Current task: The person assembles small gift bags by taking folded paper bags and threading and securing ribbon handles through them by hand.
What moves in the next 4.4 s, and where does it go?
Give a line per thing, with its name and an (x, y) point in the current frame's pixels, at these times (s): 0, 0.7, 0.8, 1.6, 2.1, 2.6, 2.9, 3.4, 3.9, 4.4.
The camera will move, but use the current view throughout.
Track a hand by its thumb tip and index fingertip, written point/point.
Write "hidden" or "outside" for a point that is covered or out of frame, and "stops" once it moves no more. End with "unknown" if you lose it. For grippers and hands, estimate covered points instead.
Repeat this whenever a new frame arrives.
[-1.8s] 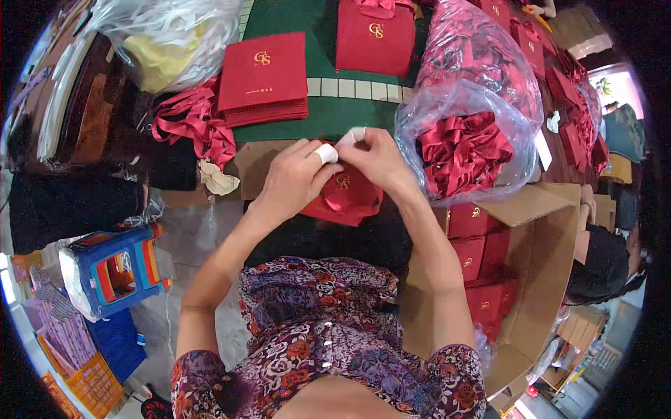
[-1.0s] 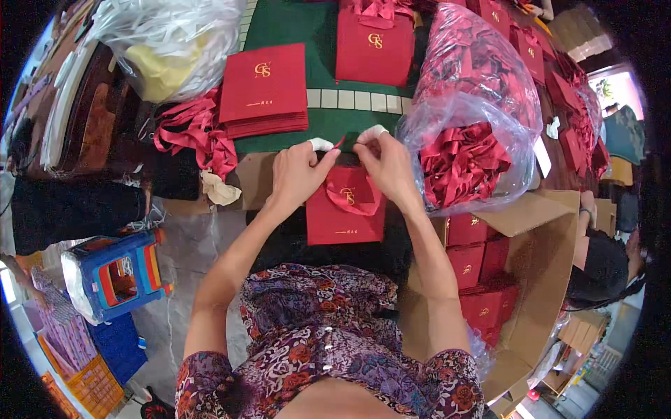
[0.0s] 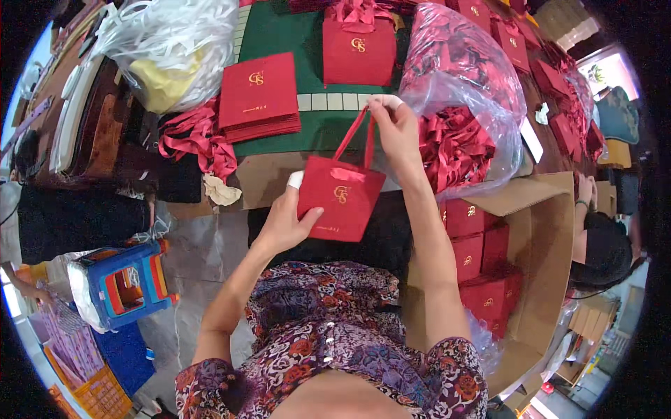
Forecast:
red paper gift bag: (340, 199) (297, 153) (325, 171) (328, 169) (328, 169) (328, 169) (328, 169) (333, 192) (332, 196) (327, 200)
red satin ribbon: (362, 126) (307, 118) (330, 129) (332, 122) stops
red satin ribbon: hidden hidden hidden (384, 176) (324, 199) (351, 187) (353, 198) (355, 171) (345, 174) (334, 171)
left hand: (321, 207)/(308, 171) (280, 175)/(280, 152) (316, 196)/(317, 172) (344, 187)/(351, 183) (315, 152)/(329, 150) (347, 193)/(350, 188) (340, 189)/(344, 180) (341, 169)/(340, 150) (333, 171)/(332, 166) (326, 174)/(327, 164)
right hand: (368, 105)/(364, 105) (423, 173)/(422, 163) (424, 178)/(424, 170) (386, 185)/(390, 177) (342, 228)/(341, 223) (351, 169)/(340, 172) (359, 172)/(353, 168) (361, 168)/(364, 165) (346, 172)/(354, 169) (342, 172)/(346, 165)

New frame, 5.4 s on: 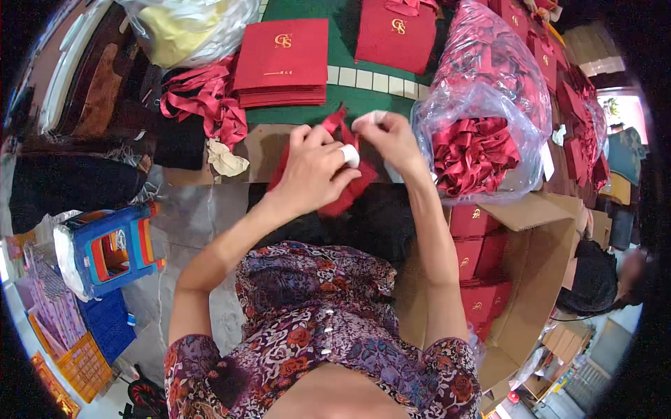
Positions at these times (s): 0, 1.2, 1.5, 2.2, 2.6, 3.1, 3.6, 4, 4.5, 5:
red paper gift bag: (338, 178) (340, 166) (329, 156) (329, 147) (325, 162) (319, 173) (322, 175) (319, 178) (352, 158) (329, 175)
red satin ribbon: (335, 120) (314, 110) stops
red satin ribbon: hidden (347, 118) (350, 115) (364, 126) (362, 137) (374, 145) (377, 151) stops
left hand: (354, 170)/(349, 159) (347, 152)/(337, 132) (353, 178)/(350, 169) (334, 167)/(342, 164) (296, 140)/(291, 124) (302, 145)/(299, 132) (304, 144)/(302, 136) (305, 145)/(305, 138) (309, 149)/(307, 142) (315, 153)/(313, 141)
right hand: (357, 128)/(352, 131) (349, 117)/(349, 117) (350, 111)/(352, 113) (336, 194)/(330, 179) (332, 169)/(334, 156) (324, 144)/(329, 140) (322, 148)/(329, 147) (323, 153)/(331, 149) (324, 150)/(331, 145) (330, 148)/(331, 142)

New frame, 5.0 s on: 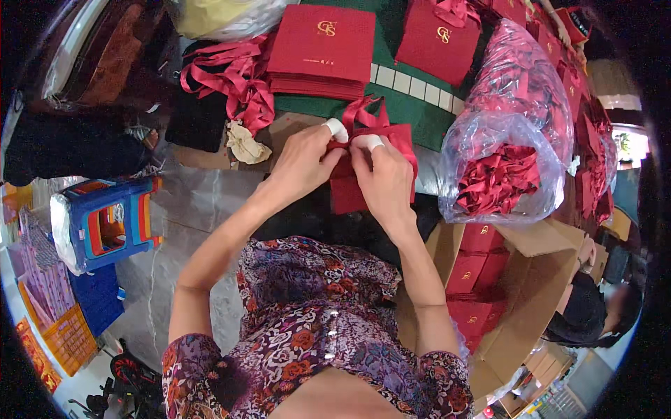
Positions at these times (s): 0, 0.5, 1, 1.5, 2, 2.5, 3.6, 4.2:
red paper gift bag: (354, 176) (363, 180) (367, 185) (362, 190) (362, 190) (368, 188) (396, 155) (450, 49)
red satin ribbon: (364, 111) (364, 111) (366, 116) (368, 121) (373, 118) (382, 113) hidden hidden
red satin ribbon: (410, 159) (381, 195) (383, 189) (380, 183) (382, 186) (384, 185) (394, 104) (451, 25)
left hand: (342, 151)/(342, 137) (340, 160)/(347, 151) (346, 159)/(346, 148) (352, 129)/(343, 125) (356, 129)/(347, 126) (365, 137)/(351, 133) (358, 128)/(361, 102) (429, 34)/(413, 13)
right hand: (359, 148)/(361, 141) (363, 144)/(361, 142) (359, 120)/(358, 124) (397, 112)/(399, 112) (388, 123)/(390, 119) (375, 127)/(370, 120) (453, 150)/(456, 138) (387, 215)/(386, 204)

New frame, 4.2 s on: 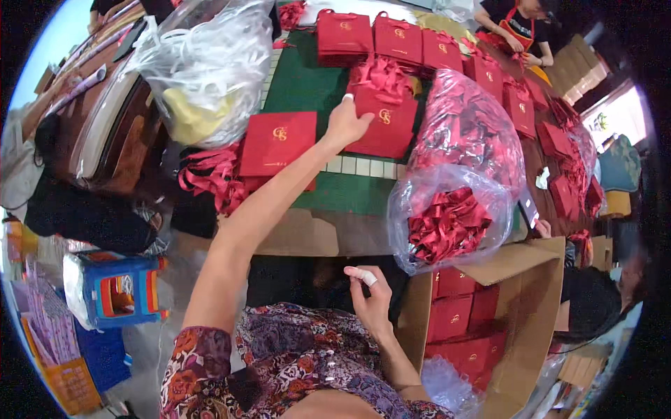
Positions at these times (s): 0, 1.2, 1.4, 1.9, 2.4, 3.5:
red paper gift bag: (382, 124) (369, 133) stops
crumpled beige tissue: hidden (259, 258) (253, 322) hidden hidden hidden
left hand: (370, 111)/(355, 95) (236, 241)/(237, 236) (230, 302)/(230, 294) outside outside outside
right hand: (353, 278)/(349, 269) (304, 278)/(305, 250) (283, 311)/(282, 288) outside outside outside

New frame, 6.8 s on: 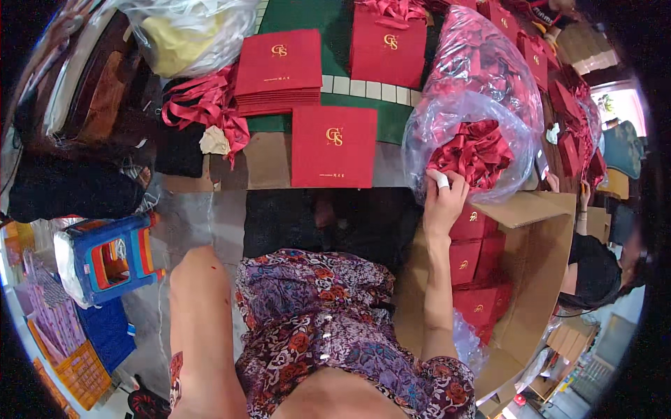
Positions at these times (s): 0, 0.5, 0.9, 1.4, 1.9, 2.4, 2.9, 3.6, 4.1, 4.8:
red paper gift bag: (333, 147) (333, 147) (345, 150) (345, 170) (345, 176) (346, 178) (344, 191) (343, 187) (298, 169) (319, 184)
red satin ribbon: hidden (471, 180) (457, 187) (420, 181) (421, 177) (422, 174) (417, 174) (387, 176) (365, 177) (353, 154)
right hand: (432, 180)/(434, 171) (455, 199)/(460, 194) (404, 241)/(410, 240) (360, 152)/(365, 145) (357, 146)/(367, 144) (353, 146)/(360, 143) (347, 151)/(352, 146) (362, 146)/(362, 137) (351, 160)/(343, 153) (371, 133)/(371, 129)

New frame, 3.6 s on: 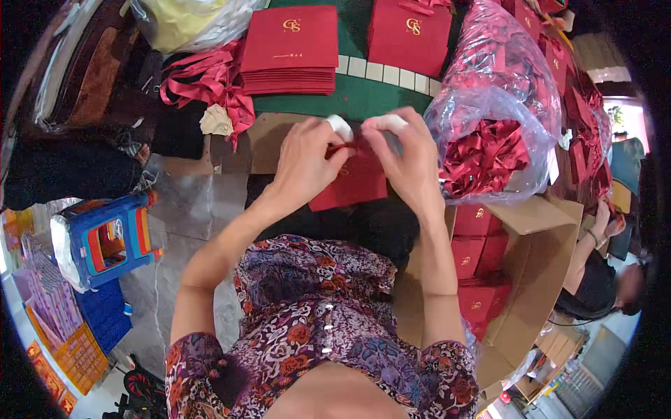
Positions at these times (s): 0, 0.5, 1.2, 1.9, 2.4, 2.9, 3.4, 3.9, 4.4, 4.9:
red paper gift bag: (350, 176) (302, 156) (324, 172) (334, 152) (328, 143) (328, 143) (316, 150) (316, 157) (348, 155) (336, 164)
red satin ribbon: (398, 167) (374, 167) (363, 141) (350, 123) (366, 155) (383, 126) (385, 120) (387, 121) (387, 117) (385, 115)
left hand: (346, 149)/(343, 138) (344, 159)/(343, 151) (328, 141)/(321, 133) (336, 142)/(333, 130) (319, 172)/(318, 159) (315, 164)/(307, 148) (291, 121)/(290, 105) (296, 126)/(295, 114) (306, 135)/(303, 129) (319, 144)/(307, 135)
right hand: (373, 133)/(373, 123) (360, 147)/(352, 139) (384, 120)/(383, 115) (354, 111)/(351, 108) (387, 145)/(393, 141) (328, 161)/(328, 147) (327, 132)/(329, 125) (320, 129)/(326, 124) (319, 140)/(328, 136) (340, 141)/(338, 125)

